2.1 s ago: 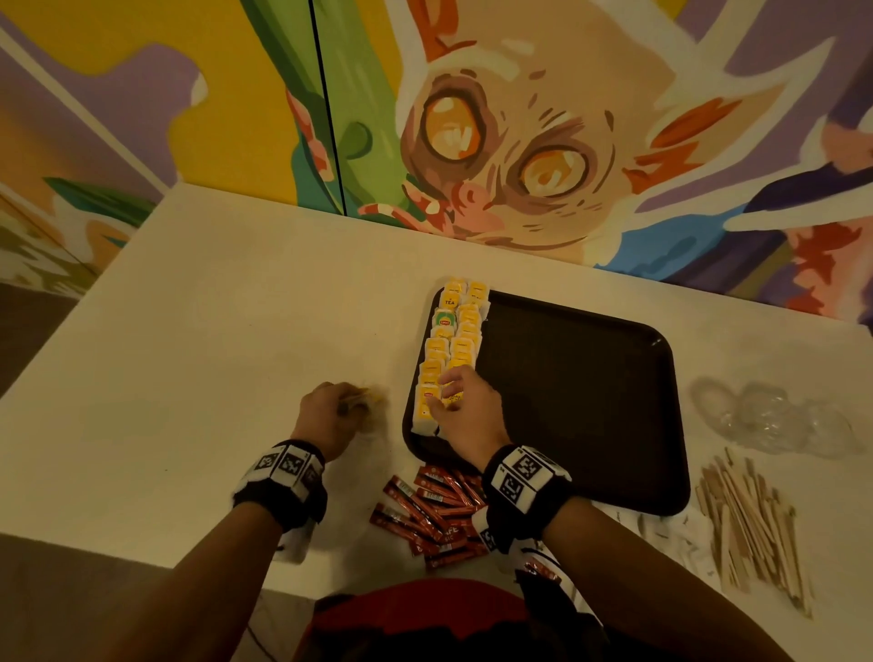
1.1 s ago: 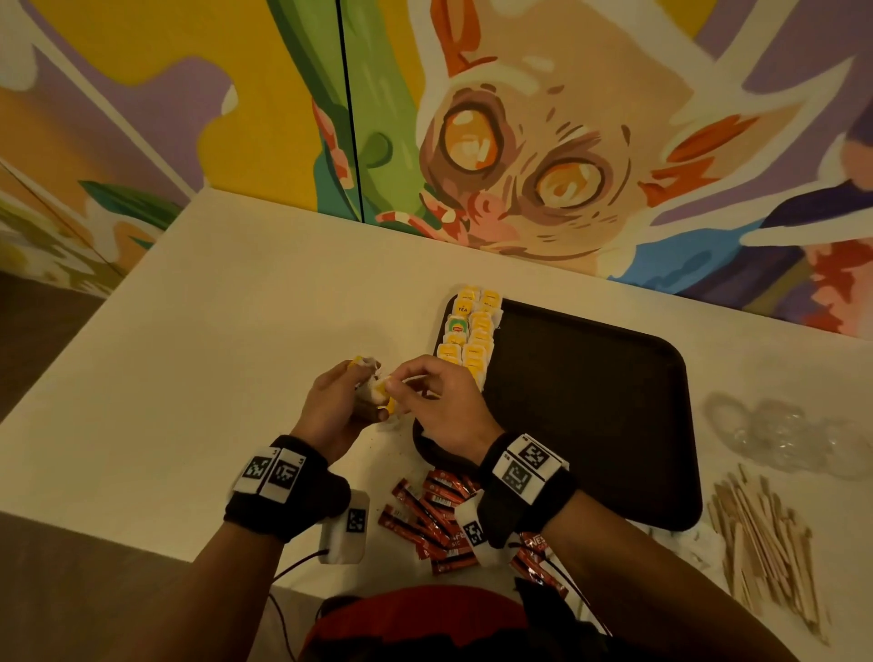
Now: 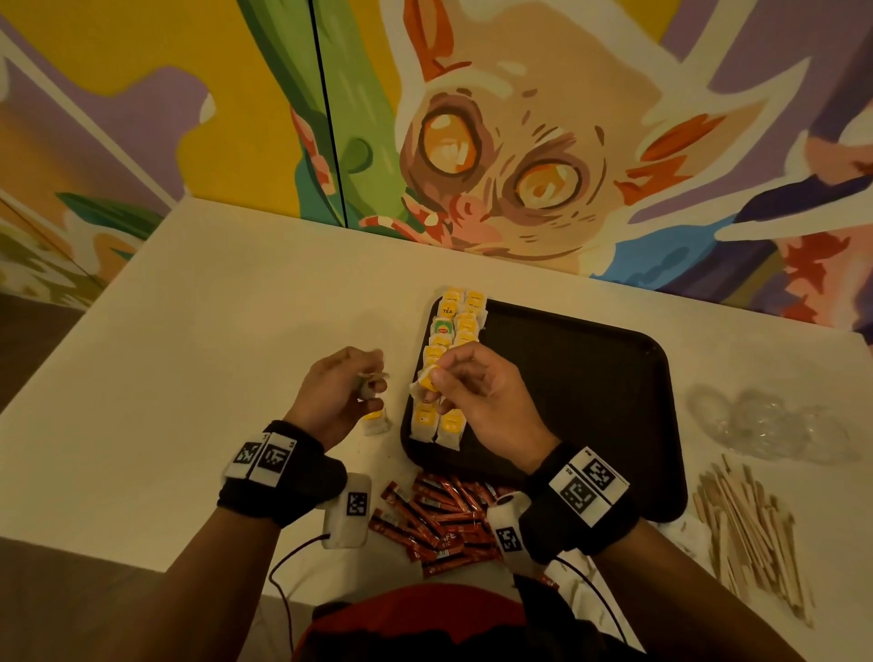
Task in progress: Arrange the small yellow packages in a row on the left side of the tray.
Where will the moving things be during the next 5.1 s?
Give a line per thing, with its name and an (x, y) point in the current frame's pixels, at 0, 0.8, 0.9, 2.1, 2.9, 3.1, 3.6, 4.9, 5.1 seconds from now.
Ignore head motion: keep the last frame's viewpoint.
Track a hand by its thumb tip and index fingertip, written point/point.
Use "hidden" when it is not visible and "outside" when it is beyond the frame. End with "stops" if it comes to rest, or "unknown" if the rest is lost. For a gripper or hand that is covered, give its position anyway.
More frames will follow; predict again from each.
yellow-tagged tea bag: (427, 382) (458, 373) (456, 375) (451, 380) (462, 376) (452, 369) (426, 415) stops
left hand: (384, 354)/(371, 368) (432, 358)/(442, 365) (431, 357)/(440, 361) (446, 373)/(452, 375) (449, 360)/(457, 350) (436, 347)/(441, 343) (399, 369)/(401, 373) (431, 419)/(408, 397) (426, 413)/(407, 400)
right hand: (435, 373)/(436, 369) (464, 376)/(459, 363) (459, 377)/(458, 365) (457, 369)/(457, 364) (458, 367)/(449, 353) (456, 364)/(442, 357) (425, 413)/(422, 414) (444, 430)/(459, 407) (451, 427)/(460, 405)

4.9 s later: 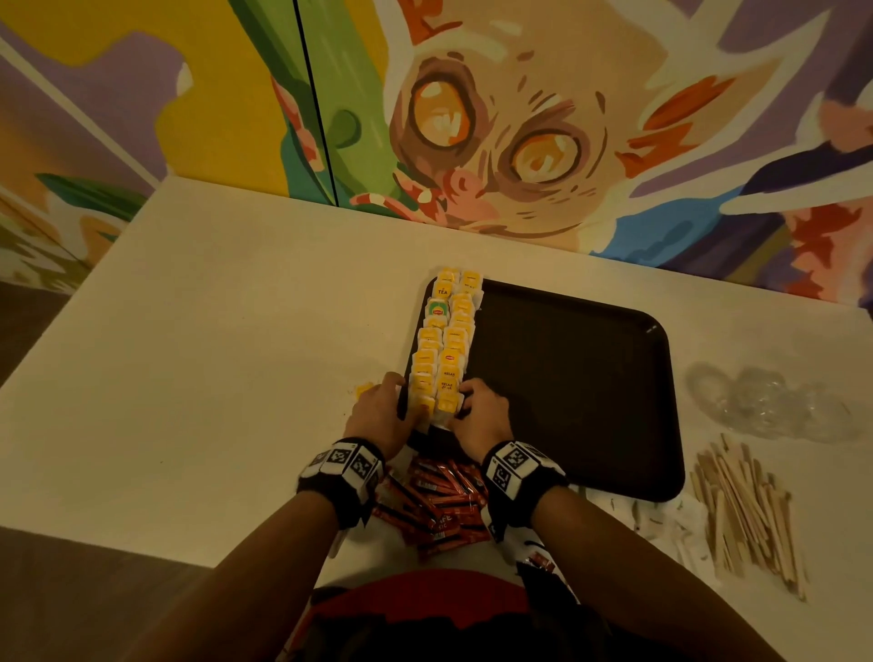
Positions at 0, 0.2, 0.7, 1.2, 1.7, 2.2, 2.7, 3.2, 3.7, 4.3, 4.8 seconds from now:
yellow-tagged tea bag: hidden hidden hidden (403, 385) (420, 368) (428, 366) (433, 374) (451, 372) (441, 352) (452, 401) (444, 413)
yellow-tagged tea bag: hidden hidden hidden hidden hidden (374, 366) (379, 361) (387, 364) (383, 351) (369, 378) (362, 394)
left hand: (426, 402)/(403, 381) (421, 397)/(401, 383) (418, 399)/(405, 364) (410, 398)/(410, 340) (407, 358)/(414, 362) (415, 358)/(417, 358) (420, 355)/(430, 350) (435, 361)/(447, 359) (423, 332)/(428, 328) (393, 360)/(406, 353) (382, 392)/(392, 365)
right hand: (440, 414)/(454, 390) (446, 411)/(456, 388) (448, 395)/(465, 373) (411, 370)/(410, 373) (428, 369)/(423, 355) (444, 352)/(449, 328) (441, 358)/(438, 346) (453, 342)/(447, 336) (445, 352)/(432, 338) (449, 402)/(450, 408) (444, 416)/(456, 414)

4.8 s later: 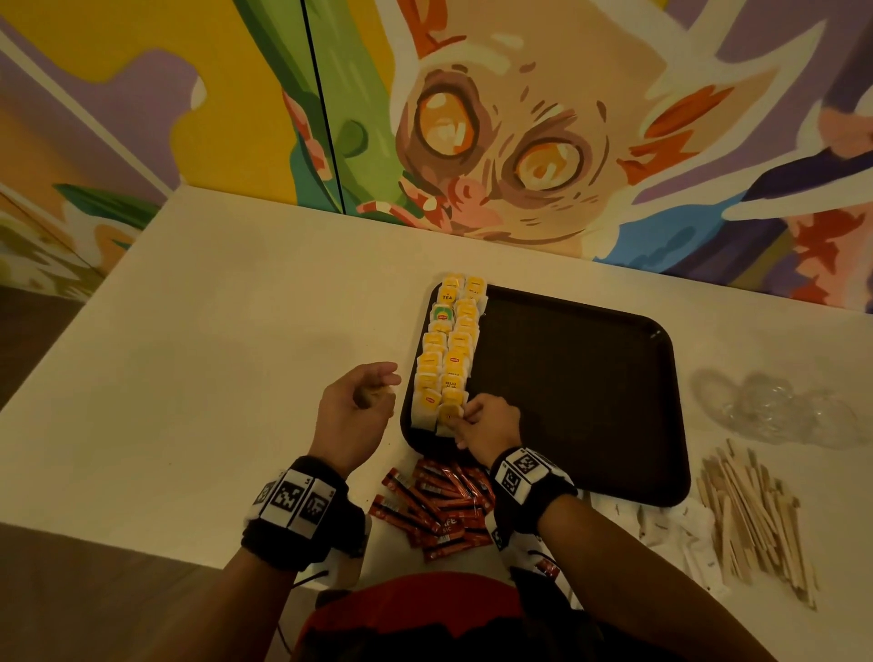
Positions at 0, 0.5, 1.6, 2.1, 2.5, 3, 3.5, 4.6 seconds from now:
yellow-tagged tea bag: (368, 396) (404, 388) (432, 392) (430, 401) (437, 404) (442, 375) (424, 372) (423, 417)
left hand: (387, 394)/(397, 368) (419, 402)/(403, 337) (420, 399)/(428, 391) (424, 399)/(437, 380) (439, 404)/(443, 397) (431, 370)/(432, 357) (417, 369)/(414, 364) (381, 401)/(361, 384)
right hand: (448, 419)/(461, 418) (429, 376)/(427, 386) (434, 404)/(424, 375) (457, 378)/(452, 369) (462, 371)/(465, 354) (447, 375)/(433, 355) (429, 379)/(422, 377) (424, 421)/(439, 402)

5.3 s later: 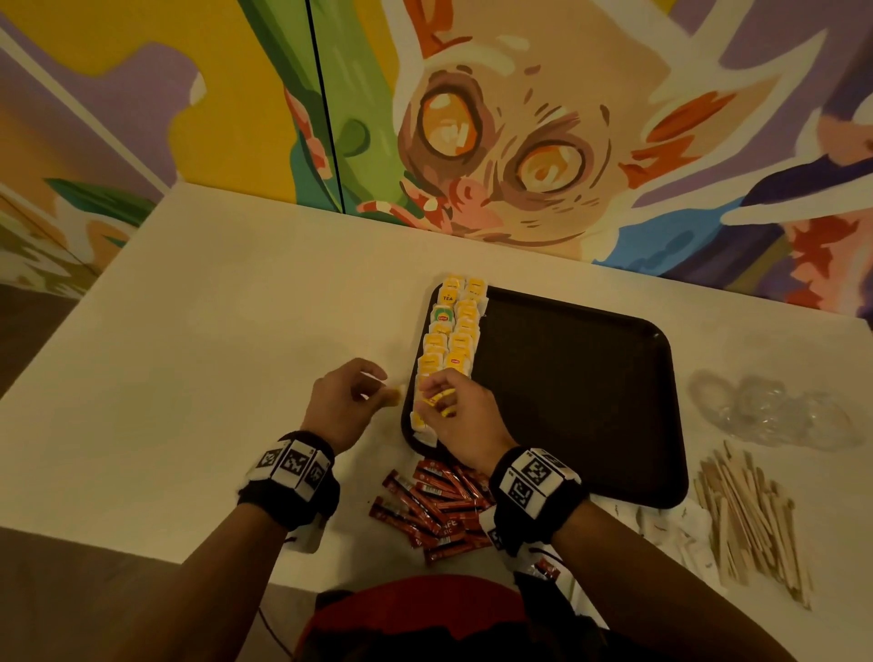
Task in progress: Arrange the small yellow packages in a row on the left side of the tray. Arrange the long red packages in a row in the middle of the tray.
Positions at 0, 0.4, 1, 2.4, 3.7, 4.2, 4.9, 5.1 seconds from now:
yellow-tagged tea bag: (389, 396) (416, 389) (431, 403) (456, 364) (449, 431) stops
pile of red Nescafe sachets: (434, 509) (434, 509) (434, 509) (434, 509) (434, 509) (434, 509) (465, 517) (463, 511)
left hand: (398, 393)/(385, 381) (414, 388)/(407, 350) (423, 390)/(415, 381) (445, 353)/(448, 343) (421, 452)/(428, 433) (425, 456)/(431, 436) (451, 563)/(452, 482) (452, 542)/(453, 487)
right hand: (416, 402)/(420, 386) (425, 381)/(416, 370) (440, 386)/(438, 371) (469, 365)/(454, 356) (449, 439)/(454, 447) (446, 439)/(458, 430) (473, 550)/(466, 490) (475, 533)/(466, 493)

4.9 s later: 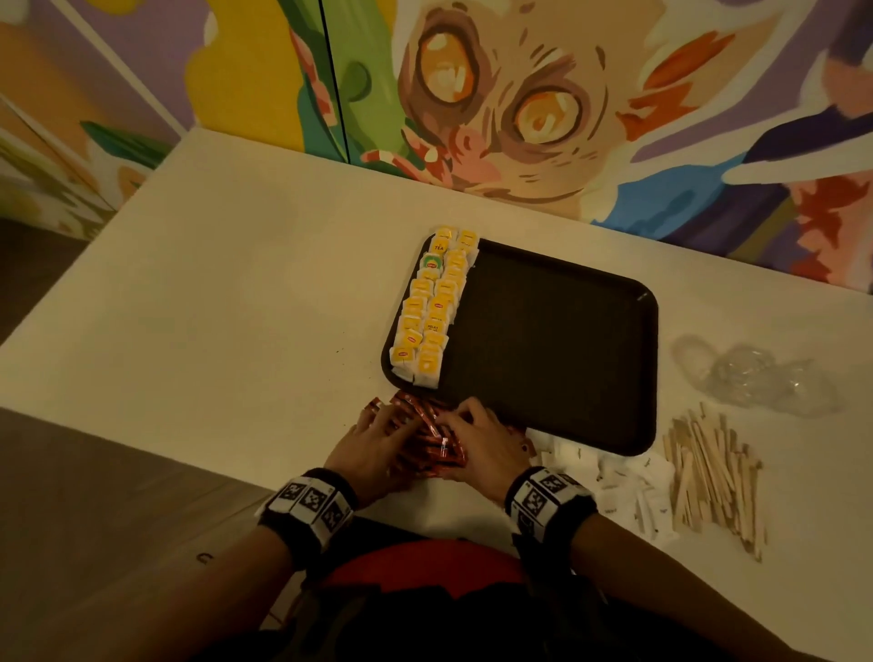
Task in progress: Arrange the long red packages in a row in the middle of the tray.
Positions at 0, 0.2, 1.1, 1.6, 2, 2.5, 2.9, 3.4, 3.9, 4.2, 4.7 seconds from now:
pile of red Nescafe sachets: (428, 437) (428, 434) (449, 419) (463, 437) stops
red Nescafe sachet: hidden hidden (490, 412) (494, 361) (494, 358) (494, 314) (506, 265) stops
red Nescafe sachet: hidden hidden hidden (429, 321) (468, 324) (451, 285) (409, 278) (416, 276) (421, 277) (433, 262) (470, 285)
red Nescafe sachet: hidden hidden hidden (424, 321) (462, 324) (444, 283) (404, 273) (411, 273) (416, 274) (428, 260) (455, 256)
left hand: (415, 482)/(424, 412) (419, 463)/(425, 417) (423, 407)/(427, 386) (430, 340)/(440, 339) (490, 339)/(488, 356) (466, 287)/(471, 300) (422, 284)/(432, 294) (428, 285)/(436, 299) (433, 285)/(441, 299) (446, 267)/(449, 290) (462, 268)/(475, 296)
right hand: (436, 471)/(436, 419) (439, 457)/(435, 422) (485, 410)/(483, 404) (512, 366)/(497, 370) (518, 360)/(506, 368) (530, 316)/(520, 307) (535, 268)/(534, 267) (518, 256)/(526, 267) (522, 256)/(529, 266) (534, 249)/(538, 258) (478, 269)/(471, 265)

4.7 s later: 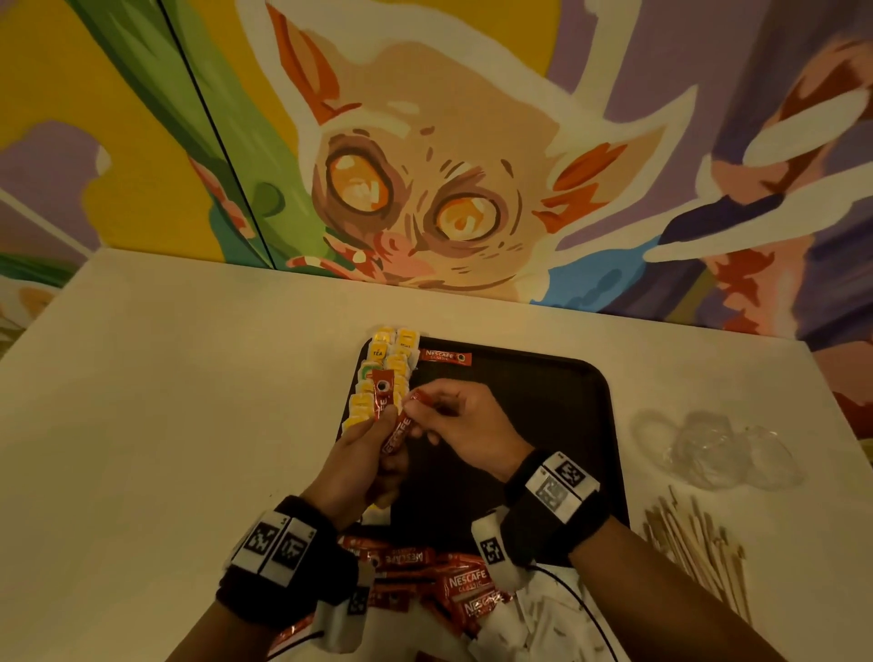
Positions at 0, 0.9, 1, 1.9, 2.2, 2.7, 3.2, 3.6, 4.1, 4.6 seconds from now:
red Nescafe sachet: (404, 424) (428, 425) (425, 426) (446, 372) stops
red Nescafe sachet: (383, 393) (385, 409) (384, 408) (347, 402) (349, 410) (355, 401) (360, 406) (360, 406) (363, 404) (387, 397)
left hand: (393, 406)/(412, 435) (395, 421)/(396, 452) (391, 419)/(392, 449) (356, 414)/(366, 440) (361, 411)/(372, 436) (365, 412)/(375, 438) (367, 415)/(379, 441) (367, 415)/(379, 442) (371, 414)/(381, 440) (399, 403)/(407, 433)
right hand: (411, 405)/(403, 401) (459, 418)/(451, 409) (458, 421)/(449, 412) (463, 369)/(479, 374) (465, 367)/(483, 374) (462, 369)/(473, 371) (469, 370)/(474, 368) (467, 370)/(474, 366) (459, 366)/(479, 363) (395, 378)/(389, 376)

